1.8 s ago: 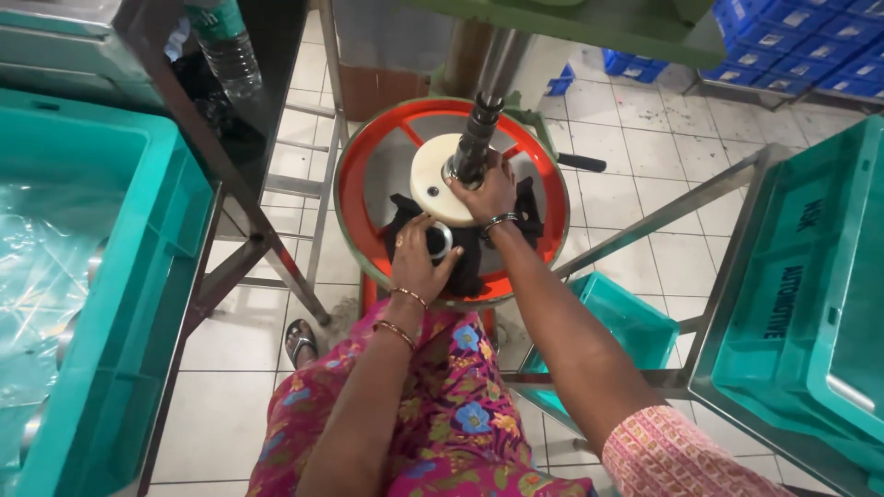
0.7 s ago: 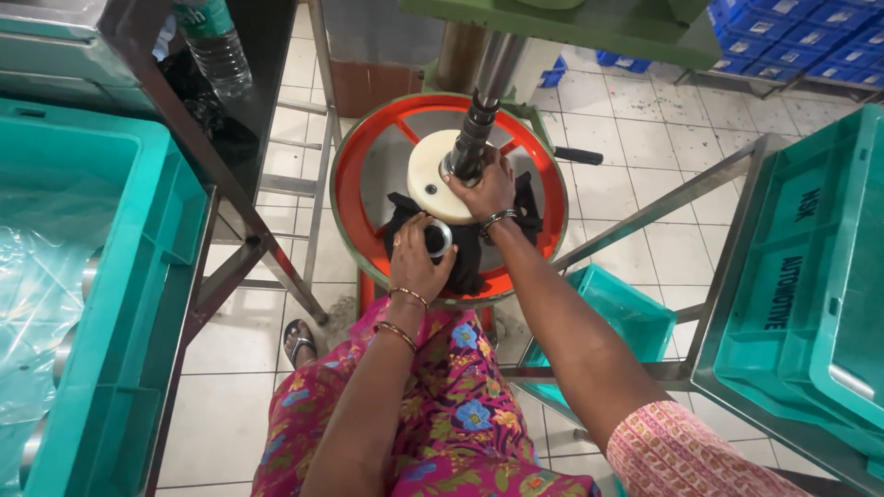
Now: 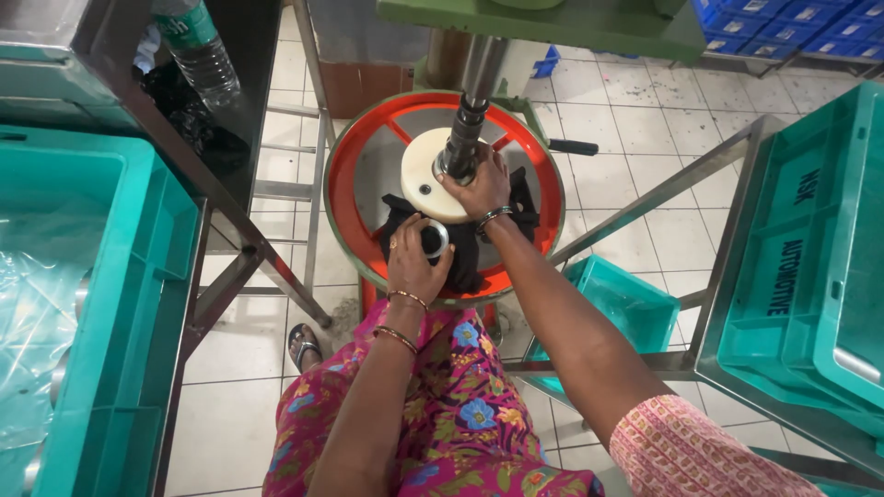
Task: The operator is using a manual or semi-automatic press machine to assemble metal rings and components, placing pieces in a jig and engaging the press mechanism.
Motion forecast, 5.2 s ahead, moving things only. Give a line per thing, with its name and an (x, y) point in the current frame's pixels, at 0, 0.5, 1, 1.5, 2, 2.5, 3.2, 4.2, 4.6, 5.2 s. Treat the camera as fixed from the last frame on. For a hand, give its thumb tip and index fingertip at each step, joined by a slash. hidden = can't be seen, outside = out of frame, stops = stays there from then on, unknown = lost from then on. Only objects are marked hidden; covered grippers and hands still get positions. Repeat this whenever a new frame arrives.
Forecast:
shiny metal ring: (452, 168) (450, 169) (450, 168) (451, 170) (452, 169) (451, 169) (450, 169) (451, 169) (452, 173) (470, 174)
shiny metal ring: (431, 239) (430, 239) (428, 239) (427, 242) (427, 242) (427, 241) (427, 241) (427, 239) (421, 187) (443, 166)
left hand: (449, 247)/(426, 220) (449, 247)/(425, 221) (449, 248)/(425, 221) (449, 248)/(425, 222) (448, 249)/(425, 222) (448, 248)/(425, 222) (448, 249)/(425, 222) (443, 253)/(407, 215) (435, 208)/(396, 165) (445, 195)/(420, 143)
right hand: (440, 179)/(464, 150) (440, 179)/(466, 150) (440, 180)/(466, 149) (440, 179)/(467, 148) (440, 179)/(467, 150) (440, 180)/(468, 149) (439, 180)/(468, 146) (440, 181)/(466, 147) (443, 188)/(467, 149) (462, 185)/(489, 137)

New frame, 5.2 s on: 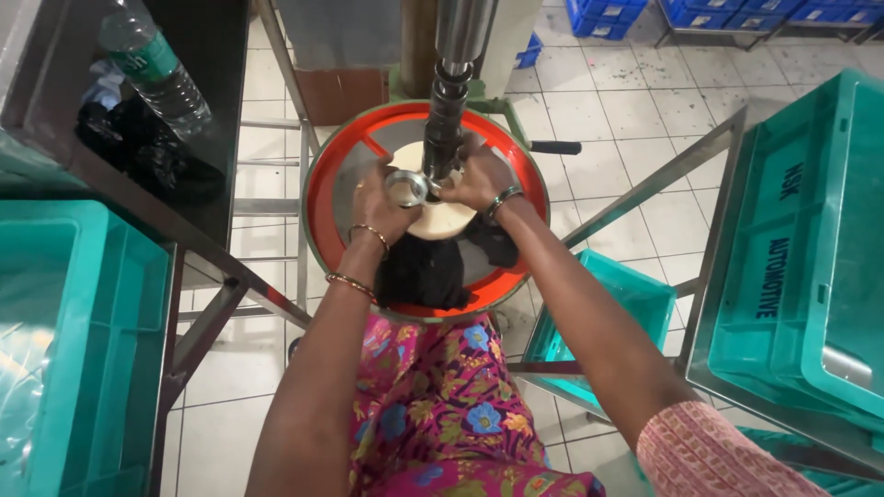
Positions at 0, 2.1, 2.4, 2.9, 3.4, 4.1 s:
shiny metal ring: (445, 182) (792, 311) hidden hidden hidden hidden
shiny metal ring: (405, 189) (466, 184) (466, 184) (441, 165) stops
left hand: (420, 207)/(389, 156) (326, 358)/(331, 358) (339, 364)/(337, 358) (323, 391)/(317, 382) (325, 398)/(317, 390) (347, 420)/(344, 407)
right hand: (437, 195)/(461, 142) (794, 297)/(788, 288) (728, 229)/(741, 207) (442, 185)/(455, 138) (437, 184)/(451, 136) (432, 184)/(450, 138)

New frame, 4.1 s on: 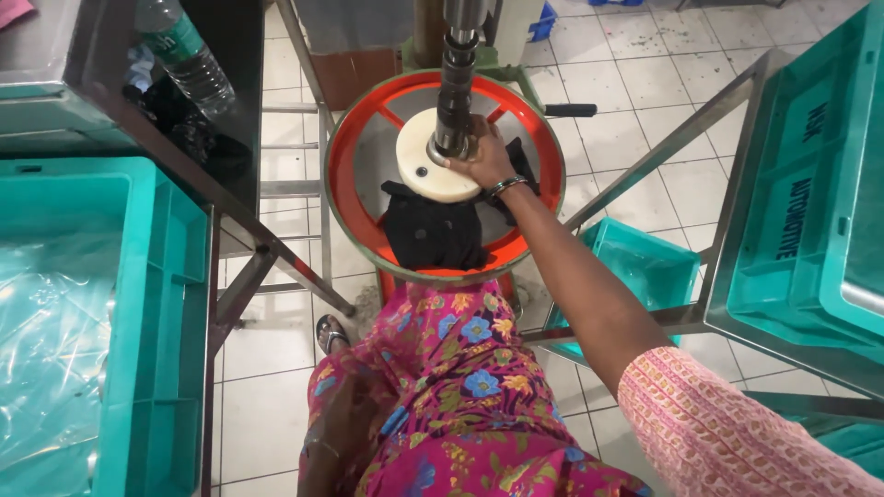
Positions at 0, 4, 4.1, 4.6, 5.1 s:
shiny metal ring: hidden hidden (346, 324) (423, 228) (422, 236)

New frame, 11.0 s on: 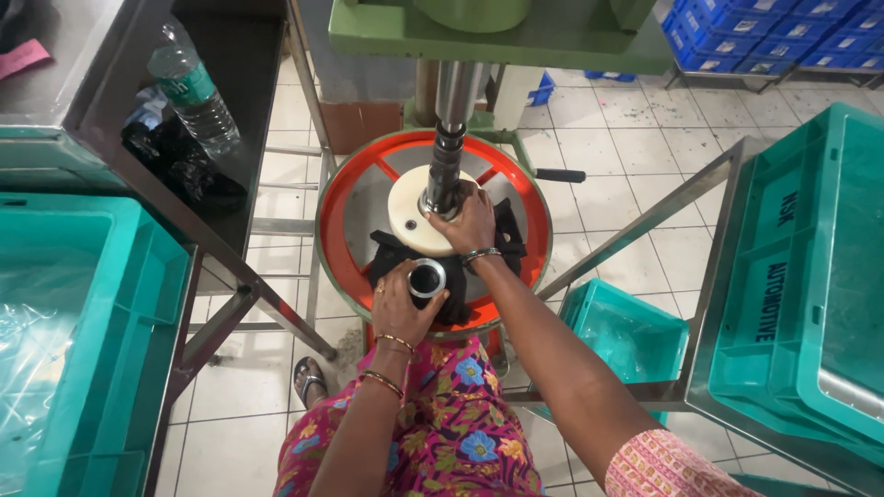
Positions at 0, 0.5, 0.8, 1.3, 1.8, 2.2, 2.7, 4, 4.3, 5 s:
shiny metal ring: (439, 204) (441, 206) (441, 207) (446, 210) (478, 218) (511, 196) (629, 207) hidden hidden hidden
shiny metal ring: (425, 277) (423, 280) (415, 276) (396, 231) (428, 207) (447, 203) (434, 207) stops
left hand: (445, 293)/(414, 263) (444, 296)/(404, 260) (438, 286)/(397, 256) (420, 245)/(385, 208) (447, 224)/(414, 179) (458, 223)/(432, 168) (386, 327)/(359, 298) (388, 414)/(384, 389) outside (95, 343)/(112, 341)
right hand: (426, 216)/(453, 186) (428, 217)/(453, 185) (431, 219)/(456, 183) (435, 222)/(461, 183) (464, 227)/(502, 192) (528, 195)/(532, 188) (673, 212)/(643, 190) unknown

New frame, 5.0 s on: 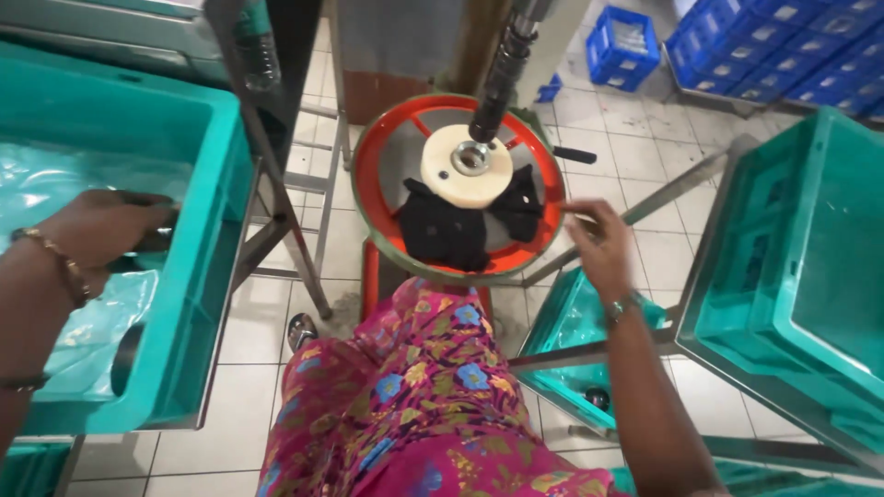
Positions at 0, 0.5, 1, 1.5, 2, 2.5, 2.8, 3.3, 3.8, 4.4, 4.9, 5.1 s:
shiny metal ring: (163, 228) (267, 273) (446, 227) stops
left hand: (177, 209)/(186, 215) (277, 279)/(265, 226) (455, 246)/(463, 230) (468, 241)/(443, 201) (468, 240)/(444, 206) stops
right hand: (568, 221)/(568, 206) (467, 185)/(495, 142) (466, 180)/(494, 137) (468, 178)/(494, 138) (467, 180)/(493, 142) stops

